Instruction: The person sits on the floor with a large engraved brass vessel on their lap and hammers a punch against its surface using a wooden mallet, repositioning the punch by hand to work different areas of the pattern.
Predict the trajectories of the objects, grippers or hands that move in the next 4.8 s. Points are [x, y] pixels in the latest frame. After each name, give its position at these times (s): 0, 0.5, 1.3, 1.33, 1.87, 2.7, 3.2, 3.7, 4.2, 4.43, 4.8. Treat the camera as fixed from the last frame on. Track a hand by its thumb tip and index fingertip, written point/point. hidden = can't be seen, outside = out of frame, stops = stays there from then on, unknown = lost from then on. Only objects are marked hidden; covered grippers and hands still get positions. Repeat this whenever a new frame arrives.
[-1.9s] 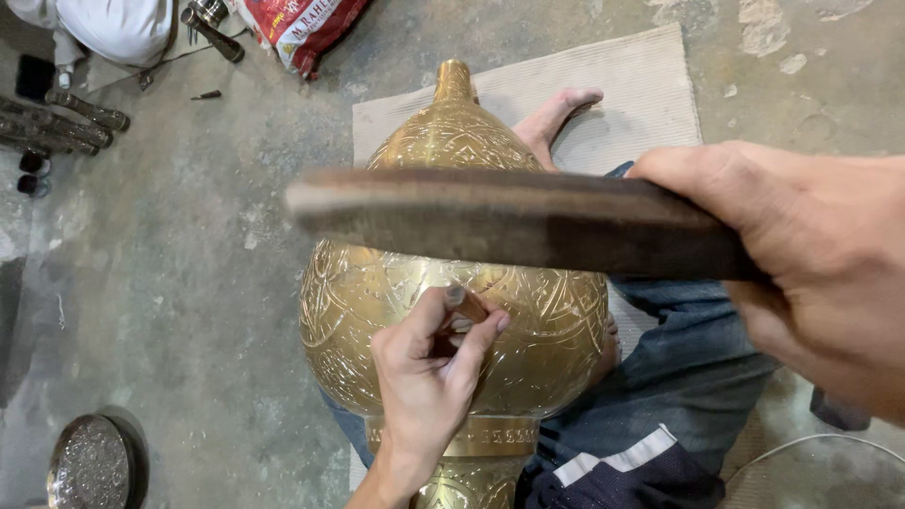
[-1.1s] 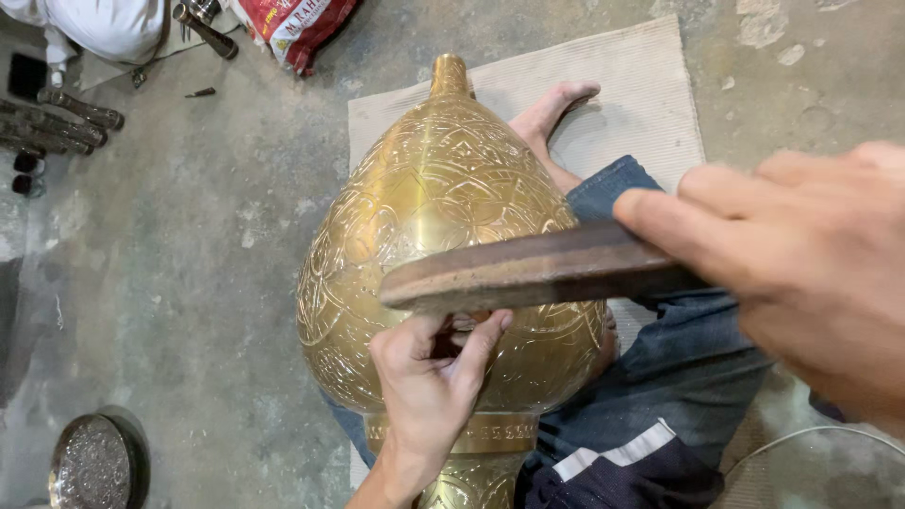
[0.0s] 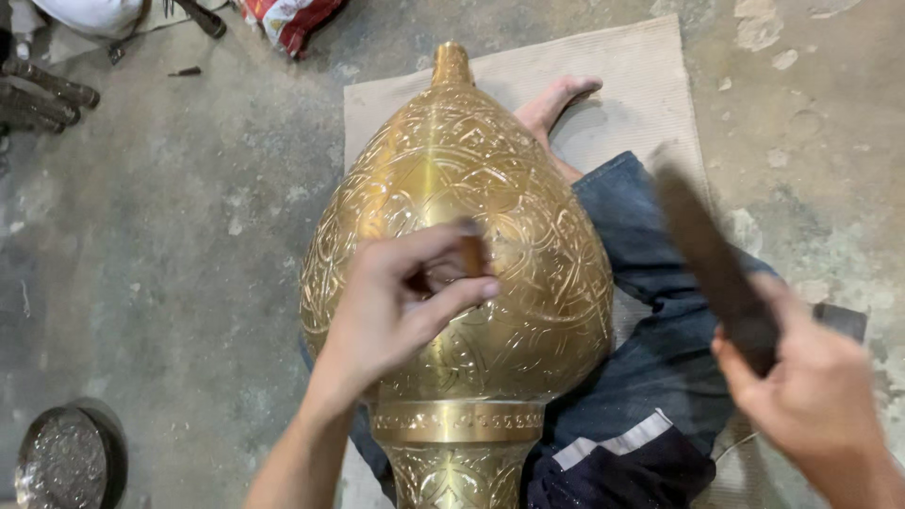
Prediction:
dark wooden mallet: [718, 274] [652, 371] [734, 427] [742, 418] [649, 406] [661, 386] [750, 373] [688, 365] [801, 360] [806, 352] [770, 370]
orange-handled punch: [472, 259] [550, 288] [549, 293] [552, 292] [558, 327] [563, 328] [555, 300] [547, 292] [541, 276] [544, 287] [558, 317]
left hand: [493, 288]/[487, 264] [531, 313]/[586, 258] [528, 321]/[580, 282] [530, 321]/[582, 280] [536, 339]/[582, 325] [529, 331]/[573, 325] [536, 323]/[576, 298] [527, 324]/[566, 285] [522, 312]/[556, 256] [526, 320]/[561, 274] [532, 344]/[564, 330]
right hand: [719, 344]/[742, 296] [637, 413]/[673, 375] [634, 409]/[655, 410] [633, 410]/[662, 403] [631, 413]/[677, 395] [645, 400]/[679, 376] [664, 395]/[702, 361] [665, 398]/[705, 345] [688, 392]/[707, 406] [706, 392]/[736, 356] [671, 394]/[695, 379]

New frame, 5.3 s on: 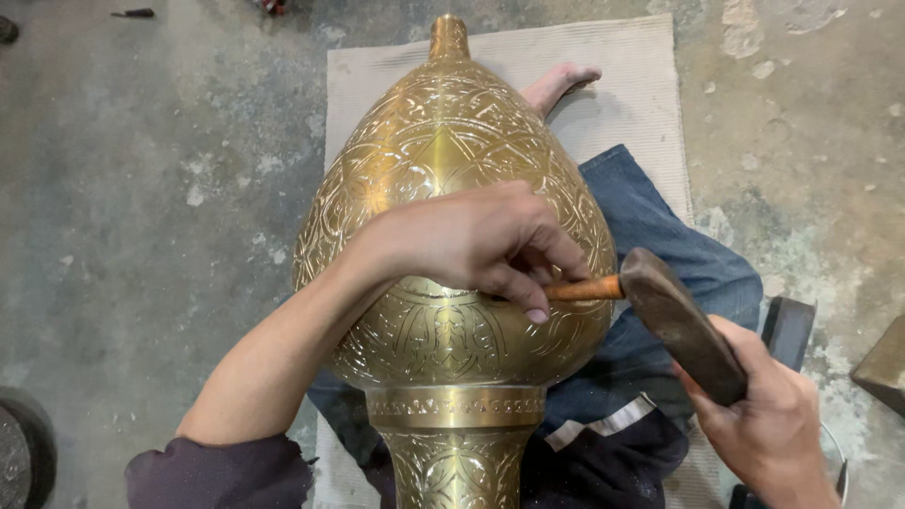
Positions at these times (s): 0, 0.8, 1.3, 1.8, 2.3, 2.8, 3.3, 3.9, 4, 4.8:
engraved brass vessel: [455, 260] [455, 260] [455, 260] [455, 260] [455, 260] [450, 258] [436, 258] [438, 256] [445, 262] [445, 262]
dark wooden mallet: [686, 329] [775, 375] [654, 354] [618, 368] [600, 428] [600, 428] [600, 428] [600, 428] [600, 428] [680, 354]
orange-handled punch: [575, 290] [576, 312] outside [303, 328] [212, 241] [294, 223] [282, 233] [267, 245] [265, 247] [451, 267]
left hand: [548, 315]/[569, 296] [547, 336]/[569, 323] [507, 506]/[513, 505] outside [236, 214]/[246, 211] [321, 199]/[336, 183] [344, 242]/[357, 237] [321, 224]/[327, 220] [284, 223]/[288, 218] [461, 293]/[468, 236]
right hand: [680, 372]/[706, 326] [673, 384]/[710, 365] [617, 374]/[662, 348] [593, 382]/[630, 343] [632, 288]/[646, 263] [588, 222]/[544, 217] [575, 231]/[539, 231] [587, 252]/[564, 241] [599, 280]/[593, 260] [691, 385]/[691, 353]

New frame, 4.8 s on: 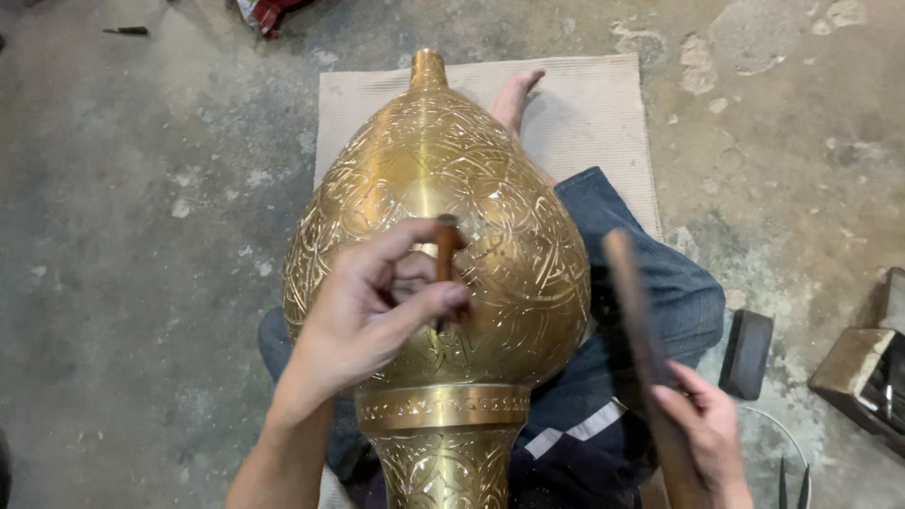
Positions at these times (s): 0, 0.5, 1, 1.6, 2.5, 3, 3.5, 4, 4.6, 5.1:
dark wooden mallet: [651, 361] [655, 297] [671, 257] [635, 325] [619, 331] [675, 268] [684, 208] [628, 265] [630, 279] [637, 276]
orange-handled punch: [445, 264] [493, 246] [505, 245] [549, 294] [499, 229] [510, 248] [526, 261] [527, 270] [528, 284] [497, 255]
left hand: [454, 288]/[461, 238] [510, 269]/[503, 219] [515, 268]/[520, 208] [529, 311]/[573, 286] [505, 267]/[519, 225] [505, 282]/[520, 228] [512, 296]/[533, 245] [516, 301]/[545, 252] [512, 312]/[545, 268] [510, 284]/[518, 237]
right hand: [660, 387]/[659, 358] [625, 373]/[637, 344] [684, 322]/[715, 288] [632, 378]/[660, 356] [612, 389]/[637, 353] [654, 337]/[671, 302] [653, 320]/[664, 278] [679, 320]/[680, 273] [673, 328]/[677, 286] [685, 340]/[686, 285]

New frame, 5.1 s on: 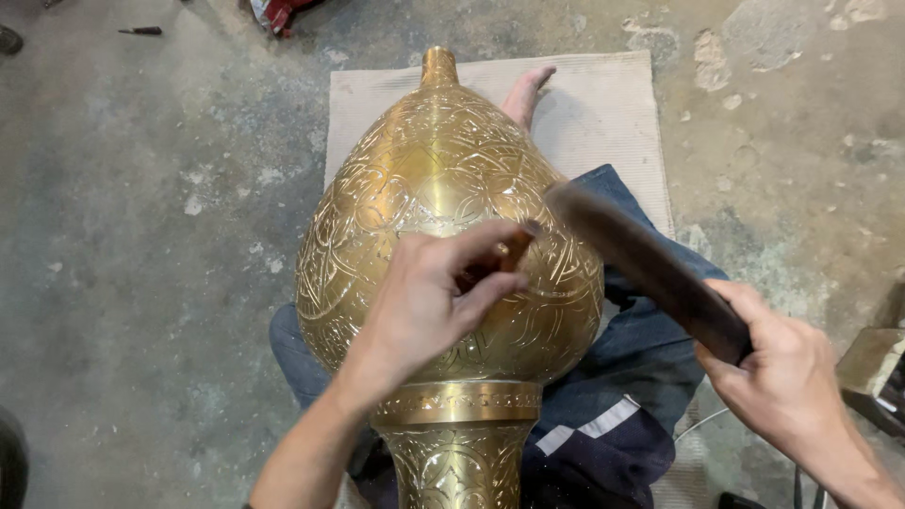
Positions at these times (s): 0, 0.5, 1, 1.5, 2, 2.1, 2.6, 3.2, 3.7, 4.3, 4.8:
dark wooden mallet: [653, 273] [649, 197] [600, 203] [600, 149] [608, 189] [747, 144] [651, 247] [642, 239] [700, 202] [662, 243] [775, 360]
orange-handled punch: [515, 250] [495, 252] [491, 253] [495, 257] [496, 264] [496, 264] [497, 269] [499, 258] [553, 256] [493, 268] [583, 310]
left hand: [528, 280]/[536, 232] [510, 271]/[498, 238] [505, 272]/[491, 227] [510, 279]/[499, 239] [507, 281]/[498, 250] [507, 283]/[499, 238] [506, 286]/[503, 237] [514, 278]/[500, 222] [550, 283]/[558, 243] [515, 283]/[502, 261] [573, 333]/[564, 327]
right hand: [703, 337]/[705, 281] [737, 280]/[711, 207] [736, 227]/[672, 196] [692, 222]/[652, 178] [743, 246]/[695, 191] [766, 263]/[711, 207] [781, 278]/[744, 219] [750, 284]/[731, 226] [750, 310]/[757, 248] [800, 275]/[758, 218] [706, 412]/[725, 388]

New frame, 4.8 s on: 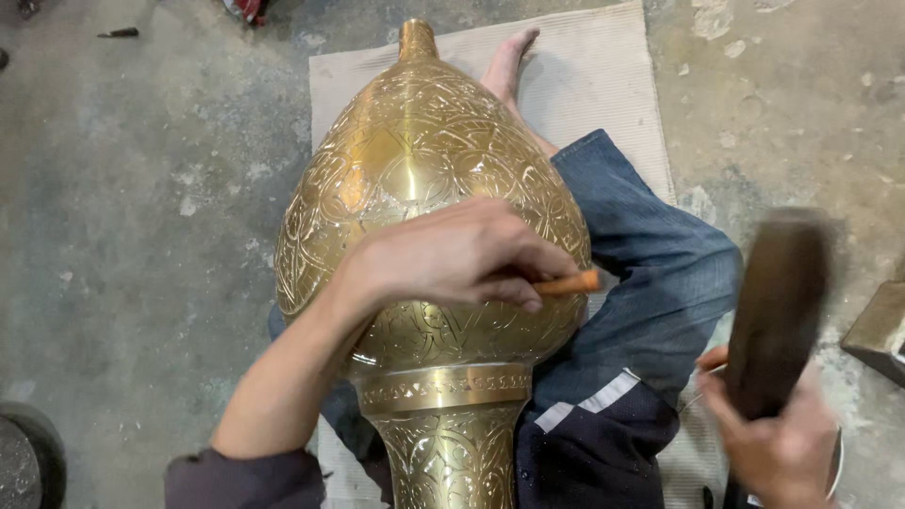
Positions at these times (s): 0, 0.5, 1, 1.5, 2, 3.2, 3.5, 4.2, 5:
dark wooden mallet: [775, 322] [809, 370] [688, 344] [675, 331] [683, 257] [589, 200] [492, 168] [526, 220] [621, 193]
orange-handled punch: [560, 286] [536, 260] [554, 289] [509, 239] [509, 242] [424, 252] [405, 265] [414, 272] [458, 251]
left hand: [550, 310]/[541, 304] [522, 295]/[533, 272] [539, 314]/[561, 295] [508, 273]/[542, 224] [489, 274]/[526, 224] [445, 261]/[433, 241] [433, 268]/[427, 266] [432, 281]/[427, 284] [480, 262]/[462, 232]
right hand: [704, 380]/[723, 354] [705, 378]/[729, 375] [663, 383]/[699, 359] [647, 389]/[673, 359] [717, 323]/[732, 277] [740, 217]/[685, 167] [703, 191]/[643, 138] [661, 197]/[613, 131] [770, 209]/[706, 152]

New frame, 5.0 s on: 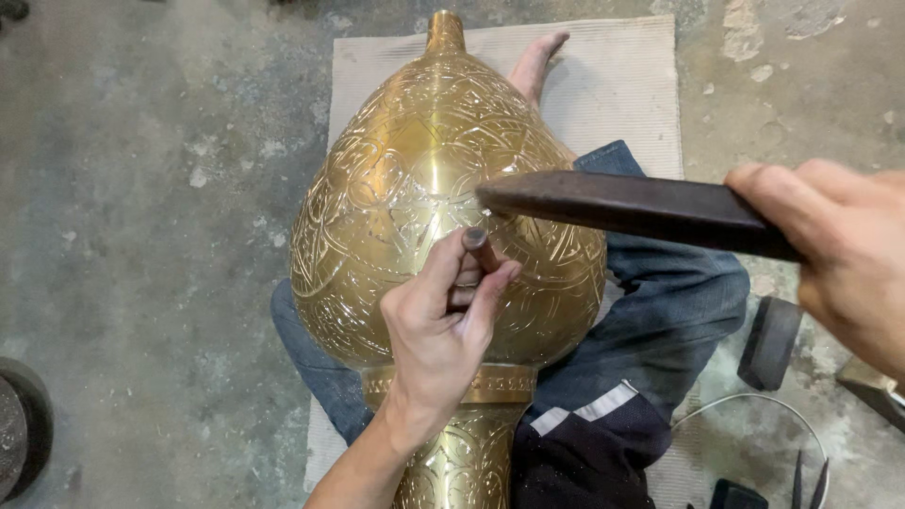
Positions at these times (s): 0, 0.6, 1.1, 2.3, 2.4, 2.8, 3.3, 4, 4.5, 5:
dark wooden mallet: [646, 209] [614, 227] [668, 269] [663, 339] [668, 326] [662, 266] [708, 275] [738, 410] [644, 376] [664, 397]
orange-handled punch: [484, 253] [481, 274] [457, 225] [533, 247] [514, 244] [509, 252] [535, 270] [555, 329] [556, 299] [557, 328]
left hand: [504, 265]/[490, 235] [500, 272]/[489, 268] [476, 240]/[465, 186] [519, 278]/[555, 235] [520, 275]/[541, 222] [514, 282]/[523, 228] [526, 295]/[547, 252] [536, 351]/[564, 337] [535, 324]/[581, 291] [543, 348]/[519, 327]
right hand: [794, 240]/[738, 178] [798, 231]/[744, 191] [759, 330]/[755, 268] [671, 381]/[694, 355] [666, 378]/[687, 347] [732, 324]/[734, 273] [737, 342]/[740, 292] [664, 421]/[696, 407] [641, 420]/[666, 383] [641, 395]/[671, 395]

